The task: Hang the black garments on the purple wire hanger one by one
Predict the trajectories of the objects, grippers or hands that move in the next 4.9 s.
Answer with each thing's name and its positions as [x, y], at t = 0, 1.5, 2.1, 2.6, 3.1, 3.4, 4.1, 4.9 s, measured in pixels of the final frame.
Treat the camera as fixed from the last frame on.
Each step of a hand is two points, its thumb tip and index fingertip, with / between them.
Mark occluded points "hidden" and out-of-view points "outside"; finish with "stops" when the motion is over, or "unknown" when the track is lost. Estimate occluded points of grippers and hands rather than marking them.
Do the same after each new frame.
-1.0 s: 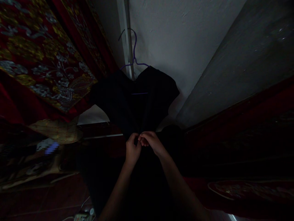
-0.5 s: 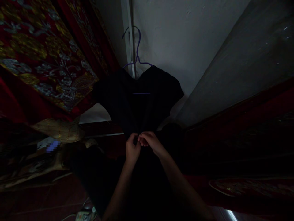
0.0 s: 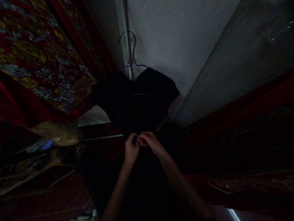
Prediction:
left hand: [139, 139]/[140, 138] [139, 139]/[140, 138] [141, 139]/[142, 140] [143, 140]/[144, 141] [144, 140]/[145, 142] [143, 138]/[143, 140] [149, 128]/[150, 124] [138, 85]/[139, 89]
right hand: [140, 135]/[138, 140] [140, 135]/[138, 139] [141, 136]/[140, 141] [144, 137]/[142, 142] [145, 137]/[144, 142] [145, 129]/[143, 134] [144, 87]/[142, 94] [141, 91]/[143, 99]

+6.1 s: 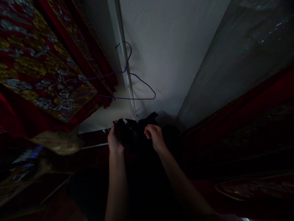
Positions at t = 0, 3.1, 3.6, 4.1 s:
black short-sleeved garment: [134, 141] [135, 166] [128, 148] [134, 143]
purple wire hanger: [126, 76] [126, 76] [127, 75] [132, 74]
left hand: [115, 122]/[118, 123] [129, 138]/[125, 147] [117, 144]/[123, 148] [119, 141]/[115, 145]
right hand: [146, 128]/[145, 134] [154, 145]/[148, 143] [137, 100]/[129, 90] [155, 104]/[153, 105]

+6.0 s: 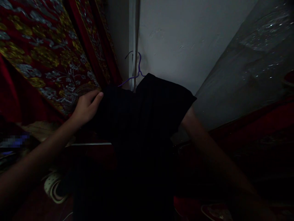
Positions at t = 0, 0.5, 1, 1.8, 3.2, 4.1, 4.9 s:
black short-sleeved garment: [142, 132] [143, 119] [136, 158] [126, 134] [131, 131] [133, 134] [135, 131]
purple wire hanger: [140, 77] [158, 56] [120, 127] [115, 75] [133, 80] stops
left hand: [103, 94]/[104, 99] [118, 69]/[120, 67] [122, 129]/[127, 131] [95, 97]/[98, 94] [125, 127]/[125, 116] [129, 147]/[131, 141] [132, 144]/[135, 144]
right hand: [182, 84]/[167, 91] [204, 88]/[200, 87] [151, 146]/[140, 138] [160, 79]/[156, 87] [147, 125]/[145, 129] [131, 143]/[132, 149] [135, 139]/[136, 146]

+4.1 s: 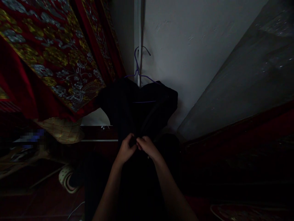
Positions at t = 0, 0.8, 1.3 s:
right hand: [136, 140]/[137, 146] [141, 136]/[141, 143] [137, 136]/[141, 144]

